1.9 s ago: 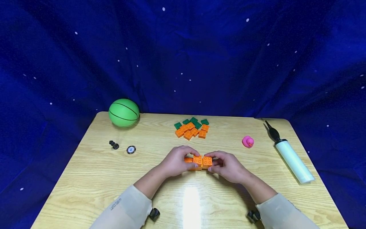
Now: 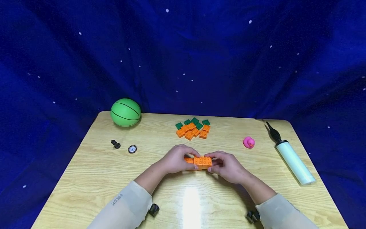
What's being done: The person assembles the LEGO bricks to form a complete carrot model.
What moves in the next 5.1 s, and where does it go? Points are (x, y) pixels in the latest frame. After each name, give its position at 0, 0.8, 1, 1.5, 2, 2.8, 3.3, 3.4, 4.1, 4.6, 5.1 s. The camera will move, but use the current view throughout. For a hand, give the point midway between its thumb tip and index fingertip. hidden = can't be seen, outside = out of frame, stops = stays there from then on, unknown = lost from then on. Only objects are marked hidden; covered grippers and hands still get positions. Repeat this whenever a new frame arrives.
orange square LEGO brick: (181, 133) (181, 133) (181, 133) (181, 133) (181, 133) (180, 133) (179, 134) (179, 134) (183, 139) (189, 153) (191, 161)
left hand: (201, 161) (188, 140) (184, 137) (182, 133) (184, 132) (183, 132) (182, 133) (182, 134) (186, 138) (192, 150) (195, 158)

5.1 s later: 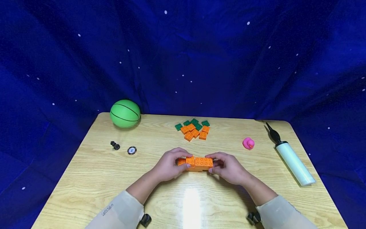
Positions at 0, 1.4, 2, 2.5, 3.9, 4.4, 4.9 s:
orange square LEGO brick: (189, 137) (189, 137) (189, 137) (189, 137) (186, 141) (184, 143) (183, 147)
left hand: (194, 159) (195, 159) (191, 142) (190, 137) (190, 141) (187, 143) (187, 147)

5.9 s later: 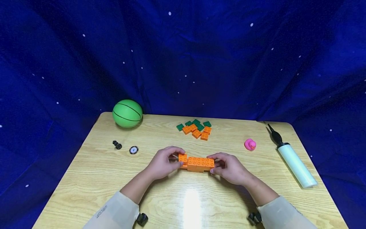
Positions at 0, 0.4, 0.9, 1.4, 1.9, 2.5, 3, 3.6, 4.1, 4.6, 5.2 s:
orange square LEGO brick: (205, 136) (205, 136) (205, 136) (205, 136) (205, 136) (205, 136) (205, 136) (205, 136) (205, 138) (207, 143) (207, 144)
right hand: (210, 163) (210, 162) (210, 163) (210, 163) (210, 163) (213, 158) (209, 146) (207, 136) (206, 138) (207, 141) (207, 143)

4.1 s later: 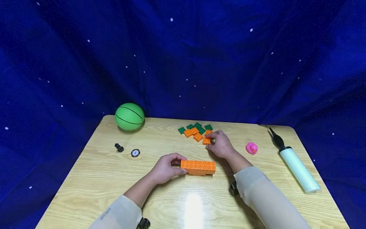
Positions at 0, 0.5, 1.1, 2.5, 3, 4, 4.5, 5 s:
orange square LEGO brick: (206, 141) (208, 146) (208, 147) (190, 160) stops
right hand: (207, 141) (209, 144) (209, 145) (191, 158) (190, 161) (190, 161) (193, 157) (200, 145)

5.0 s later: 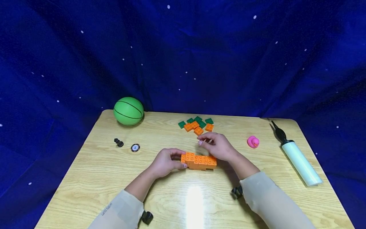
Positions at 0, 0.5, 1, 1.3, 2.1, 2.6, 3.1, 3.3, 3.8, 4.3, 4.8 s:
orange square LEGO brick: (209, 128) (209, 128) (209, 128) (209, 128) (210, 130) (208, 133) (205, 140) (204, 143) (201, 150) (199, 157) (199, 158)
right hand: (200, 140) (203, 134) (207, 128) (209, 127) (211, 128) (209, 131) (206, 137) (205, 140) (202, 148) (201, 155) (200, 157)

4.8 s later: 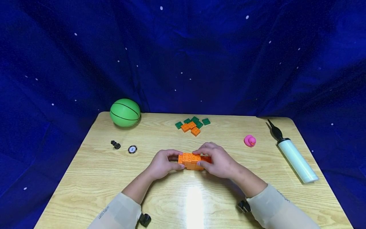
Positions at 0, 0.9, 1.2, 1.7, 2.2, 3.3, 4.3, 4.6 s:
right hand: (197, 157) (197, 158) (198, 157) (200, 152) (199, 140) (196, 132) (198, 136) (200, 137)

